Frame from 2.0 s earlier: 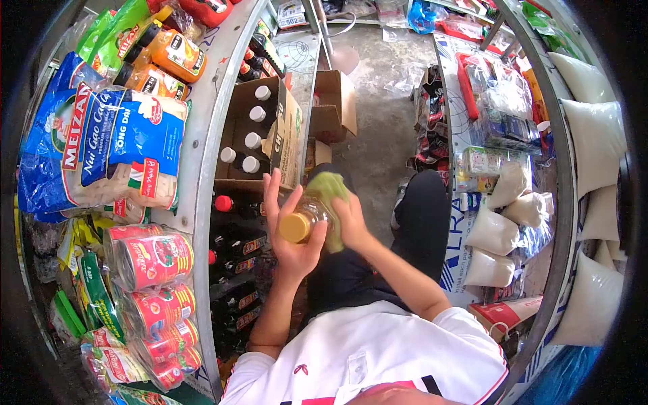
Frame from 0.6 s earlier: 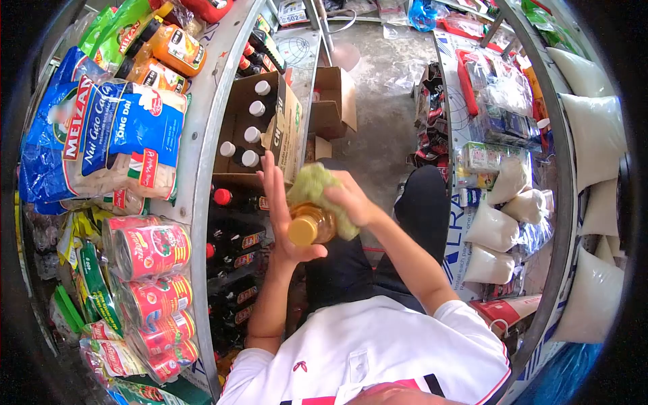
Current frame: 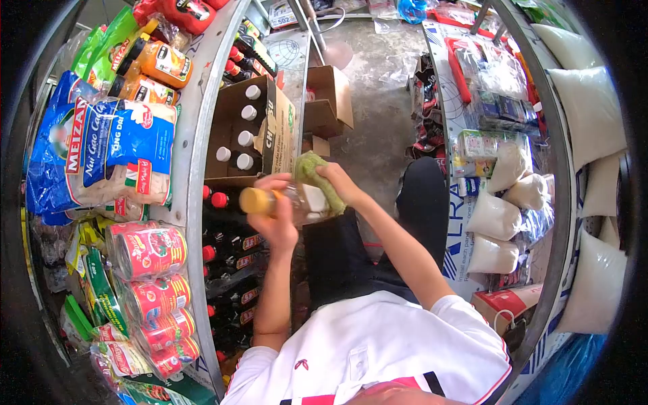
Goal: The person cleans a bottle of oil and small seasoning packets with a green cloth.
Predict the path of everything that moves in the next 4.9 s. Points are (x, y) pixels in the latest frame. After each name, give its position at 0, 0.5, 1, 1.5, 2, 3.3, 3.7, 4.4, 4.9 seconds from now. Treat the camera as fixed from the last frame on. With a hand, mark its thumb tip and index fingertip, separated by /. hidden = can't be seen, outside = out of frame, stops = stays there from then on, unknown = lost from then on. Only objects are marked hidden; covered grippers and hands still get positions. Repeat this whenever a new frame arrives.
oil bottle with yellow cap: (296, 202) (305, 244) (285, 228) (294, 239) (302, 245) (284, 225) (273, 173) (300, 169) (309, 200)
green cloth: (316, 174) (317, 200) (329, 215) (337, 230) (343, 218) (339, 224) (300, 169) (325, 167) (340, 205)
left hand: (286, 195)/(283, 184) (329, 273)/(308, 241) (267, 242)/(263, 212) (270, 280)/(275, 234) (263, 277)/(274, 234) (273, 234)/(268, 204) (258, 175)/(258, 146) (269, 138)/(296, 130) (322, 189)/(308, 163)
right hand: (316, 171)/(309, 175) (314, 187)/(299, 196) (332, 198)/(317, 196) (338, 202)/(310, 203) (348, 197)/(319, 198) (339, 237)/(335, 208) (290, 201)/(279, 171) (310, 208)/(299, 190) (336, 193)/(325, 180)

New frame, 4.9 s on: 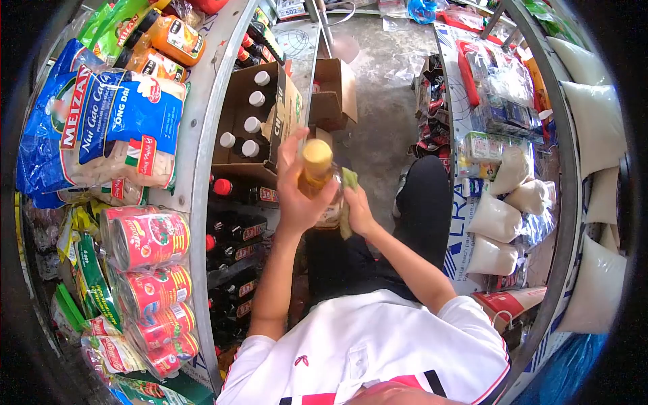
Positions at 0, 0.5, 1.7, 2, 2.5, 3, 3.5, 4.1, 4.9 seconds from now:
oil bottle with yellow cap: (321, 190) (306, 234) (276, 389) (268, 404) outside hidden hidden hidden hidden
green cloth: (347, 198) (390, 155) (402, 149) (400, 151) (398, 152) (399, 153) (395, 150) (393, 155) (393, 155)
left hand: (335, 179)/(322, 153) (331, 256)/(295, 208) (283, 387)/(265, 395) (266, 399)/outside (255, 397)/(249, 403) (284, 375)/(284, 381) (235, 395)/(234, 398) outside (139, 401)/(117, 393)
right hand: (344, 186)/(333, 172) (406, 139)/(392, 132) (409, 130)/(396, 133) (407, 129)/(399, 133) (403, 132)/(400, 136) (402, 134)/(396, 138) (402, 134)/(394, 137) (397, 137)/(392, 139) (395, 137)/(392, 137)

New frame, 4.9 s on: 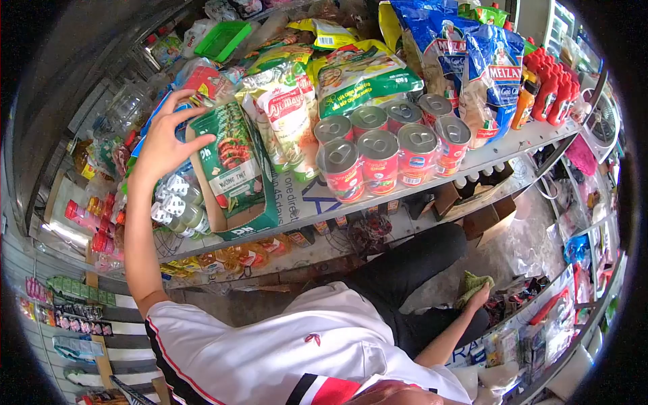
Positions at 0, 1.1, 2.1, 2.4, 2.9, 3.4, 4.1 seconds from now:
green cloth: (474, 287) (473, 287) (438, 198) (409, 196) (444, 208) (485, 212) (512, 232)
stack of green seasoning packets: (227, 157) (230, 159) (229, 163) (227, 163) (227, 181) (163, 121) (389, 274)
left hand: (205, 137)/(204, 108) (214, 143)/(206, 111) (221, 161)/(205, 135) (225, 147)/(211, 116) (231, 167)/(214, 149) (128, 118)/(120, 116) (360, 269)/(352, 267)
right hand: (489, 281)/(485, 279) (490, 280)/(486, 279) (463, 212)/(429, 158) (425, 207)/(397, 156) (474, 219)/(441, 165) (527, 217)/(507, 168) (545, 234)/(538, 202)

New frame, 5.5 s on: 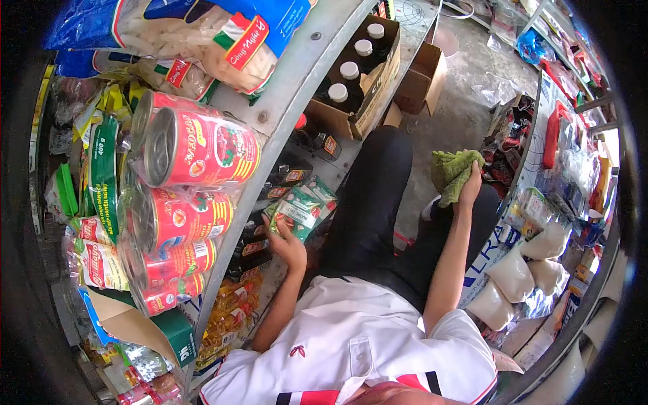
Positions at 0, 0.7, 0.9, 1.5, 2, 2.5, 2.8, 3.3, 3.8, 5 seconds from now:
green cloth: (454, 172) (453, 175) (454, 175) (429, 155) (447, 164) (453, 159) (434, 173) (428, 176) (452, 198) (403, 177)
single green seasoning packet: hidden (297, 210) (300, 202) (432, 181) (436, 178) (433, 187) (423, 181) (407, 171) (414, 195) (387, 161)
left hand: (280, 220)/(267, 213) (288, 228)/(277, 212) (297, 223)/(285, 203) (433, 220)/(449, 197) (429, 213)/(439, 179) (417, 198)/(432, 177) (404, 181)/(418, 165) (402, 168)/(420, 154) (400, 165)/(419, 160) (369, 148)/(401, 150)
right hand: (476, 161)/(465, 152) (479, 164)/(467, 152) (484, 167)/(468, 147) (460, 173)/(447, 145) (459, 173)/(462, 147) (455, 168)/(459, 144) (417, 193)/(434, 160) (402, 205)/(420, 173) (449, 192)/(444, 168) (373, 199)/(382, 160)

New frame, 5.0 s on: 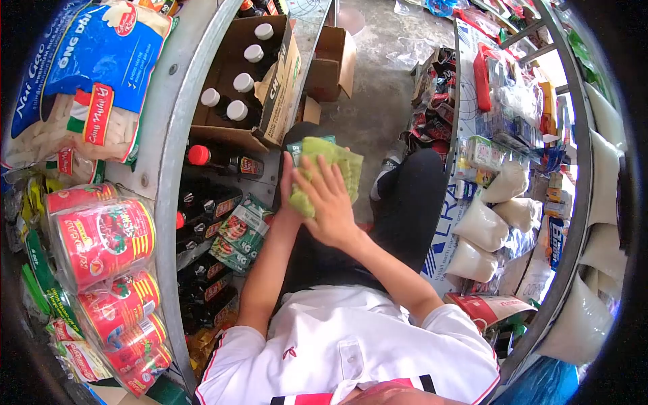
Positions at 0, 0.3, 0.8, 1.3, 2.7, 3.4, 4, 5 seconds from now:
green cloth: (328, 174) (318, 147) (313, 163) (321, 179) (368, 174) (352, 195) (247, 189) (278, 222)
single green seasoning packet: (309, 162) (309, 185) (311, 171) (314, 156) (320, 174) (313, 208) (301, 234) outside
left hand: (286, 155)/(320, 146) (280, 158)/(312, 143) (284, 154)/(324, 147) (286, 159)/(326, 147) (288, 151)/(334, 143) (314, 185)/(325, 166) (274, 212)/(266, 199) (274, 233)/(296, 241)
right hand: (305, 207)/(300, 165) (298, 171)/(288, 131) (291, 197)/(277, 155) (298, 221)/(288, 178) (383, 155)/(381, 143) (372, 176)/(369, 165) (299, 233)/(308, 222) outside

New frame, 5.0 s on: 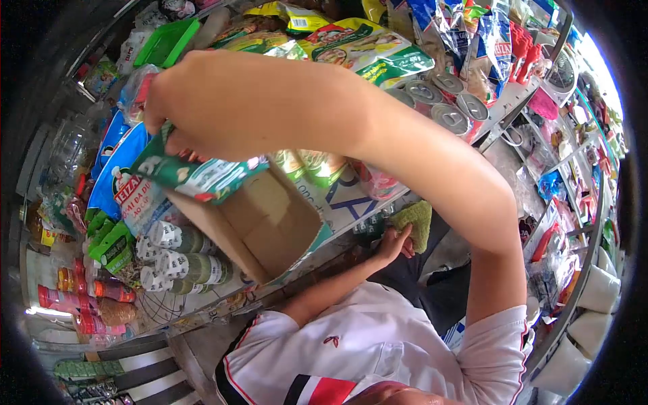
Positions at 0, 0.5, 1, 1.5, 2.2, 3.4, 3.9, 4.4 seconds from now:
green cloth: (414, 223) (414, 225) (412, 234) hidden hidden (417, 248) (439, 212) (475, 225)
single green seasoning packet: (200, 170) (209, 166) (202, 172) (213, 174) (223, 185) (223, 154) stops
right hand: (184, 157)/(167, 142) (205, 135)/(188, 130) (193, 135)/(187, 132) (258, 160)/(253, 153) (211, 130)/(205, 126) (372, 124)/(371, 106) (456, 231)/(466, 211) (466, 240)/(477, 225)

